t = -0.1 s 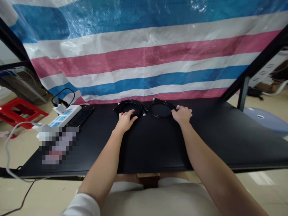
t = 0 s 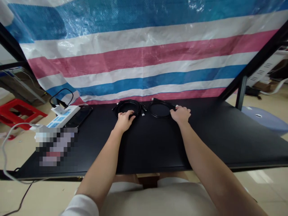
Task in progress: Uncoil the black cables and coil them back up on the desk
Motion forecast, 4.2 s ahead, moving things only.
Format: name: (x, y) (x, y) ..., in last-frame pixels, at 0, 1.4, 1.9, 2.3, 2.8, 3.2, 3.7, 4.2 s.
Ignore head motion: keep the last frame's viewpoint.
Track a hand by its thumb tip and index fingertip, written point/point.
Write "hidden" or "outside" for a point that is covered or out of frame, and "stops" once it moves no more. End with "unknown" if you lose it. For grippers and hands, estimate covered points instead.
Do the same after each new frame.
black cable: (160, 109) (158, 107) (155, 106) (147, 115) (144, 107) (148, 104) stops
left hand: (134, 116)/(135, 113) (141, 114)/(134, 103) (130, 107)/(131, 107) (124, 100)/(124, 110) (109, 99)/(112, 106) (94, 106)/(94, 112) (108, 107)/(112, 110) (116, 108)/(119, 113)
right hand: (170, 110)/(173, 109) (170, 102)/(168, 99) (183, 99)/(172, 99) (167, 110)/(165, 104) (175, 105)/(175, 105) (211, 100)/(204, 108) (181, 98)/(187, 102) (166, 103)/(173, 106)

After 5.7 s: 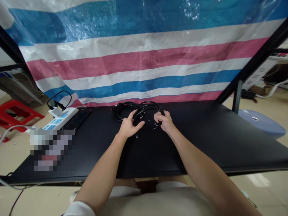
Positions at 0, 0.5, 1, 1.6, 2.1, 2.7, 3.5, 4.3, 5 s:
black cable: (148, 115) (146, 117) (126, 112) (126, 100) (122, 108) (129, 111) (160, 107) (161, 107) (164, 105)
pile of coiled black cables: (125, 111) (125, 111) (125, 111) (125, 111) (125, 111) (129, 114) (160, 109) stops
left hand: (142, 121)/(138, 113) (140, 115)/(138, 120) (115, 103)/(112, 112) (108, 113)/(109, 113) (109, 117)/(106, 114) (116, 116)/(116, 114) (126, 118)/(125, 119) (126, 117)/(126, 121) (124, 112)/(124, 117)
right hand: (154, 114)/(163, 118) (151, 111)/(156, 118) (135, 111)/(138, 113) (136, 100)/(138, 107) unknown

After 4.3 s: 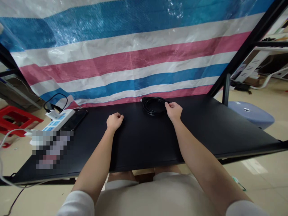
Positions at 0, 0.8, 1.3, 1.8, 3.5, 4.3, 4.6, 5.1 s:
black cable: (154, 104) (157, 102) (152, 103) (147, 104) (140, 104) (139, 104) (136, 107) (143, 103)
left hand: (122, 116)/(121, 119) (118, 111)/(118, 116) (130, 112)/(124, 103) (121, 105)/(120, 114) (99, 100)/(105, 111) (107, 107)/(108, 108) (113, 106)/(114, 108) (115, 103)/(115, 111)
right hand: (166, 103)/(167, 107) (170, 102)/(168, 105) (162, 102)/(161, 102) (172, 99)/(168, 101) (175, 94)/(174, 102) (161, 99)/(167, 103) (151, 106)/(156, 108) (149, 108)/(159, 105)

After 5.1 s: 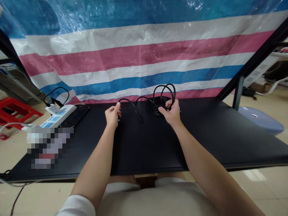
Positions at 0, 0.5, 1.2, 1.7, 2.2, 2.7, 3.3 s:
black cable: (151, 102) (152, 102) (147, 109) (143, 115) (139, 115) (137, 115) (132, 120)
left hand: (120, 100)/(120, 109) (113, 98)/(116, 110) (135, 107)/(131, 115) (138, 112)/(133, 115) (136, 106)/(127, 115) unknown
right hand: (156, 107)/(167, 105) (163, 98)/(166, 106) (150, 107)/(160, 112) (145, 113)/(153, 120) (143, 114)/(146, 113) (142, 116)/(144, 115) (136, 128)/(135, 118)

